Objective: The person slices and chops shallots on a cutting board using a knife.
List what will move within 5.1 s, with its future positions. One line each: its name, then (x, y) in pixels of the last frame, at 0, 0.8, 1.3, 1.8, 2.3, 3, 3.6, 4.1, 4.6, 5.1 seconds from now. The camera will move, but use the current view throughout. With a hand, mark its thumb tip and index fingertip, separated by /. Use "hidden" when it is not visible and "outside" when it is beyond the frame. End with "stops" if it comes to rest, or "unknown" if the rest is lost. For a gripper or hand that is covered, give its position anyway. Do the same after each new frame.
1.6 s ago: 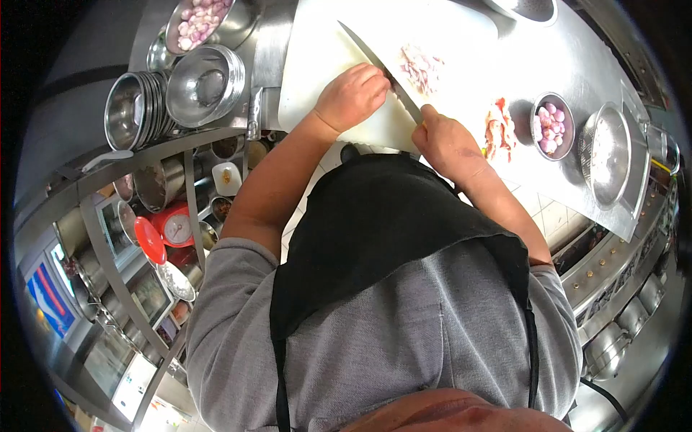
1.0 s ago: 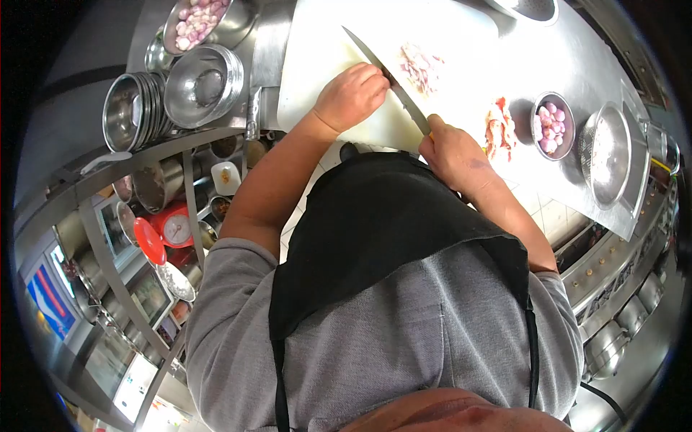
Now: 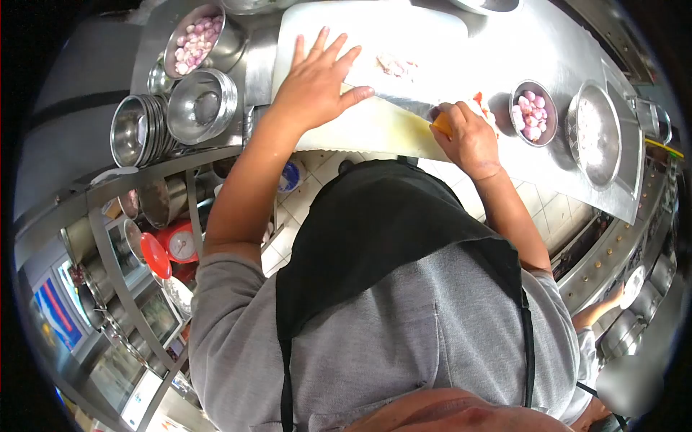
kitchen knife with yellow handle: (409, 106) (423, 120) (387, 105) (399, 118) (399, 113) (411, 123) (408, 127) (400, 118) (406, 114) (394, 105)
peeled shallot: hidden hidden hidden (322, 62) (351, 88) (350, 88) (348, 91) (353, 89) (357, 85) (357, 85)
left hand: (371, 90)/(356, 44) (457, 47)/(464, 39) (534, 127)/(535, 117) (332, 65)/(324, 56) (355, 90)/(346, 86) (350, 90)/(346, 83) (349, 93)/(345, 86) (353, 90)/(350, 83) (357, 87)/(356, 80) (358, 86)/(355, 81)
right hand: (438, 125)/(443, 106) (453, 149)/(458, 134) (472, 166)/(471, 147) (431, 143)/(428, 129) (421, 139)/(425, 125) (441, 157)/(443, 144) (441, 163)/(447, 156) (422, 144)/(428, 140) (434, 146)/(440, 140) (423, 135)/(428, 130)

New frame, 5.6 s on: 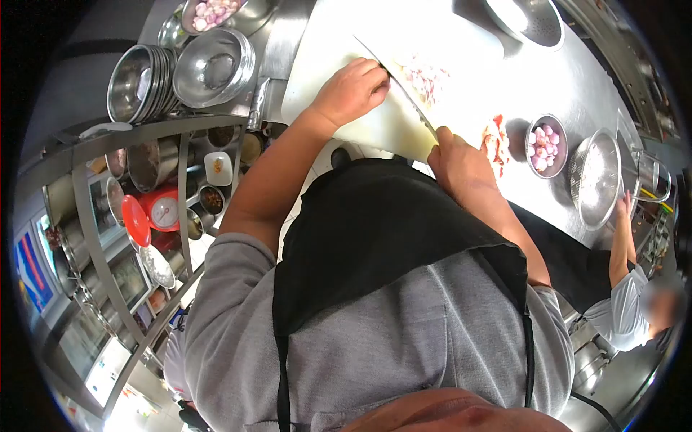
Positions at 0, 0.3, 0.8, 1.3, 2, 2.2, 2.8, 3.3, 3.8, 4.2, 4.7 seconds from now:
kitchen knife with yellow handle: (416, 108) (415, 107) (411, 104) (407, 103) (416, 103) (409, 108) (418, 120) (406, 109) (408, 113) (405, 111) (398, 103)
left hand: (384, 86)/(386, 78) (384, 87)/(386, 80) (383, 88)/(384, 80) (385, 87)/(385, 81) (384, 90)/(385, 78) (378, 91)/(381, 84) (380, 93)/(380, 89) stops
right hand: (436, 144)/(442, 141) (436, 143)/(440, 140) (429, 139)/(436, 135) (429, 140)/(435, 136) (433, 133)/(441, 133) (428, 139)/(436, 139) (440, 153)/(447, 150) (427, 142)/(434, 136) (430, 149)/(437, 145) (429, 146)/(436, 143) (419, 136)/(428, 134)

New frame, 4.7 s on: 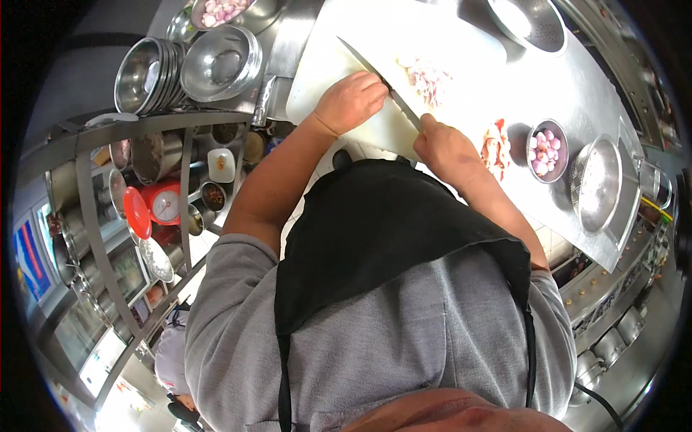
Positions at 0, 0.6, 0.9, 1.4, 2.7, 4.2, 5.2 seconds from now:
kitchen knife with yellow handle: (401, 104) (406, 108) (456, 94) (406, 110) (416, 108) (413, 106) (407, 102)
shallot half: hidden hidden hidden (346, 102) (394, 92) stops
left hand: (382, 94)/(381, 89) (382, 94)/(384, 92) (408, 68)/(412, 58) (346, 88)/(342, 82) (394, 93)/(396, 85) stops
right hand: (421, 137)/(430, 135) (430, 139)/(436, 137) (465, 130)/(469, 130) (429, 141)/(435, 142) (435, 142)/(441, 138) (432, 141)/(439, 139) (424, 134)/(431, 132)

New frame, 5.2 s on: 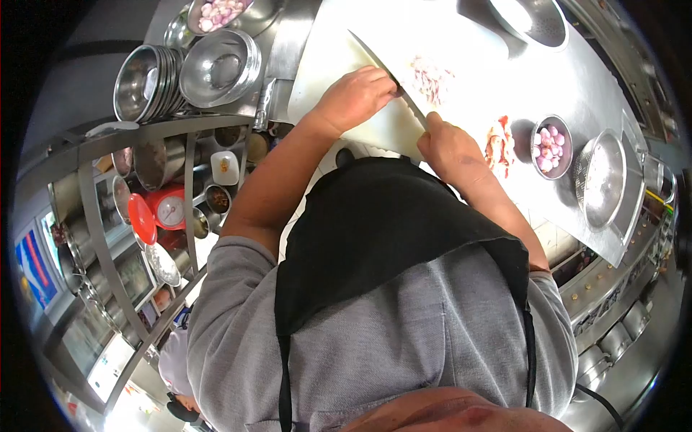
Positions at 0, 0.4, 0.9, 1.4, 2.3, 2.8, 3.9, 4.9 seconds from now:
right hand: (427, 133)/(434, 131) (425, 132)/(433, 129) (434, 123)/(440, 124) (431, 140)/(440, 139) (434, 147)/(442, 143) (431, 141)/(438, 138) (428, 143)/(437, 140) (416, 130)/(426, 128)

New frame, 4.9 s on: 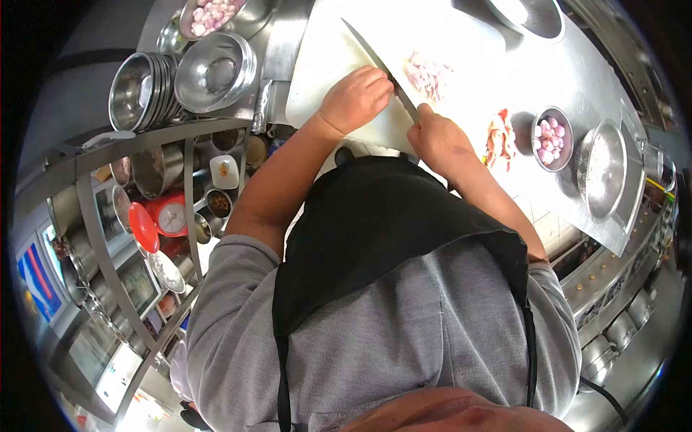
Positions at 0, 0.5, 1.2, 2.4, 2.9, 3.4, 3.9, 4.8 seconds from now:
kitchen knife with yellow handle: (402, 95) (412, 108) (416, 111) (406, 101) (435, 75) (423, 102) (421, 117) (428, 118)
left hand: (388, 90)/(388, 87) (389, 89)/(387, 87) (389, 90)/(388, 87) (387, 91)/(387, 87) (379, 78)/(381, 71) (425, 102)/(429, 50) (435, 54)/(433, 19) (565, 130)/(565, 122)
right hand: (417, 127)/(426, 125) (428, 142)/(438, 140) (434, 145)/(443, 142) (423, 134)/(432, 131) (461, 120)/(468, 104) (460, 124)/(464, 107) (455, 135)/(459, 123) (485, 156)/(482, 159)

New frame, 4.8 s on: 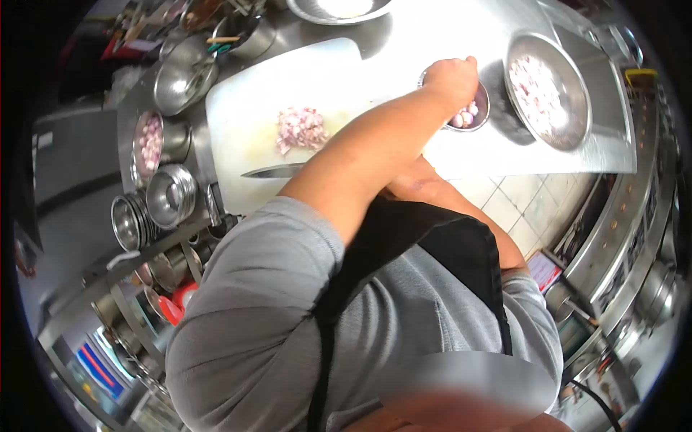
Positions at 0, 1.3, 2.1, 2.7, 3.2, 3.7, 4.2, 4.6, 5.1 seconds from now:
kitchen knife with yellow handle: (292, 171) hidden (291, 164) (309, 174) (295, 167) (309, 163) (302, 160) (298, 160) (293, 161)
peeled shallot: hidden hidden (240, 170) (261, 162) (260, 162) (267, 154) stops
left hand: (465, 79)/(462, 71) (469, 77)/(465, 66) (240, 167)/(233, 164) (263, 161)/(255, 161) (262, 162)/(255, 162) (270, 155)/(264, 152) stops
right hand: (365, 169)/(368, 171) (372, 177)/(370, 161) (322, 181)/(328, 170) (341, 196)/(341, 181) (319, 186)/(328, 177) (340, 187)/(348, 178) (331, 180)/(338, 171) (327, 181)/(334, 174) (321, 183)/(329, 176)

